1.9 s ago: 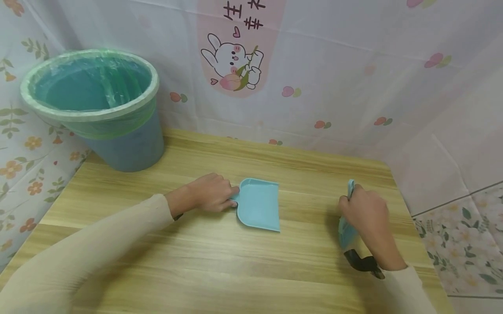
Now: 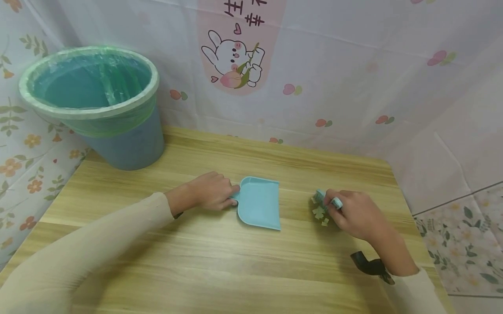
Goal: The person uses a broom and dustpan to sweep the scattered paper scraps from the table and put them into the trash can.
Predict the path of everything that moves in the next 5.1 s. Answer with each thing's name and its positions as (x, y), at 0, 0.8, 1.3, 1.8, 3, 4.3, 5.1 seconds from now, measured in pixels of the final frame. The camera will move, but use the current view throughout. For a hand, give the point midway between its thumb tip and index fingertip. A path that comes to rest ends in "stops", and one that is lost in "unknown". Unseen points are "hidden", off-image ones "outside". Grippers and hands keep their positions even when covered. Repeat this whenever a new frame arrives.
small light blue hand broom: (327, 203) (326, 208) (314, 198) (307, 191) (307, 208) (286, 187) (277, 198)
yellow paper scraps: (319, 212) (315, 210) (304, 206) (304, 205) (299, 208) (258, 200) (258, 200)
right hand: (332, 205) (332, 191) (316, 186) (313, 195) (305, 193) (294, 176) (277, 184)

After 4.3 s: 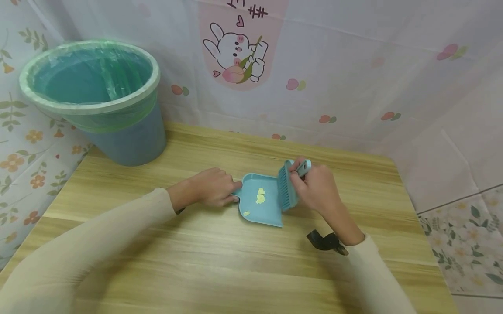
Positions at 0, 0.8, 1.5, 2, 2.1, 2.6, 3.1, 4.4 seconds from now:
light blue dustpan: (260, 200) (261, 199) (259, 199) (261, 199) (261, 200) (261, 198) (261, 191) (252, 143)
small light blue hand broom: (289, 185) (280, 195) (270, 190) (295, 192) stops
yellow paper scraps: (260, 197) (260, 197) (250, 200) (250, 200) (250, 200) (250, 199) (250, 192) (238, 146)
left hand: (237, 196) (237, 196) (236, 196) (237, 196) (237, 196) (237, 195) (235, 188) (218, 140)
right hand: (297, 173) (280, 182) (273, 177) (302, 179) stops

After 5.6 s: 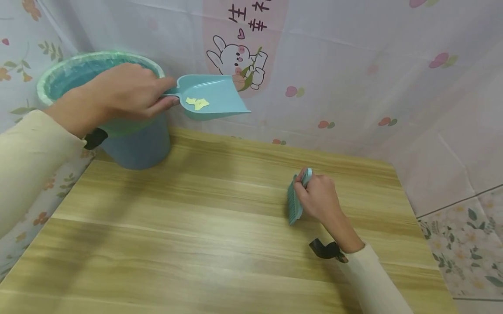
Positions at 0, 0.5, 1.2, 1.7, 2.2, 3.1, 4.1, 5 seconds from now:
light blue dustpan: (209, 96) (182, 82) (141, 76) (124, 73) (107, 74) (90, 73) (98, 69) (98, 70)
yellow paper scraps: (197, 103) (171, 90) (133, 84) (115, 82) (97, 82) (93, 98) hidden hidden
left hand: (170, 99) (142, 87) (101, 83) (80, 80) (62, 79) (49, 74) (50, 65) unknown

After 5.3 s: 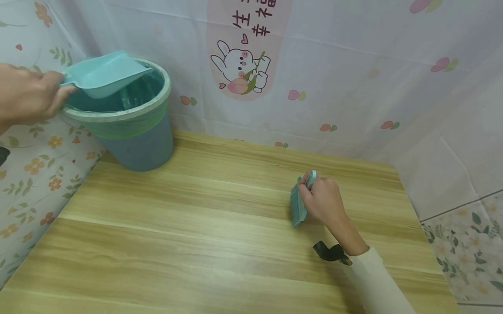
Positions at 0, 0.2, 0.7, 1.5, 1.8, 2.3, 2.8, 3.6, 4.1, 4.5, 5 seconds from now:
light blue dustpan: (105, 74) (114, 76) (145, 80) (218, 117) (236, 132) (254, 161) (262, 185) (263, 202) (265, 201) stops
left hand: (55, 87) (62, 91) (96, 91) (172, 124) (192, 137) (216, 160) (230, 181) (237, 198) (239, 197) (240, 196) (242, 194)

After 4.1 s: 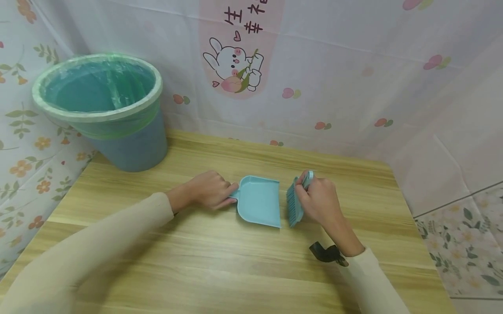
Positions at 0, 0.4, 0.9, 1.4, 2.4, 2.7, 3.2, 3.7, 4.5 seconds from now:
small light blue hand broom: (296, 200) (296, 199) (295, 199) (295, 199) (296, 200) (297, 196) (274, 192) (266, 190) (263, 195)
right hand: (305, 186) (304, 185) (305, 187) (305, 187) (303, 186) (302, 186) (283, 200) (269, 205) (260, 217)

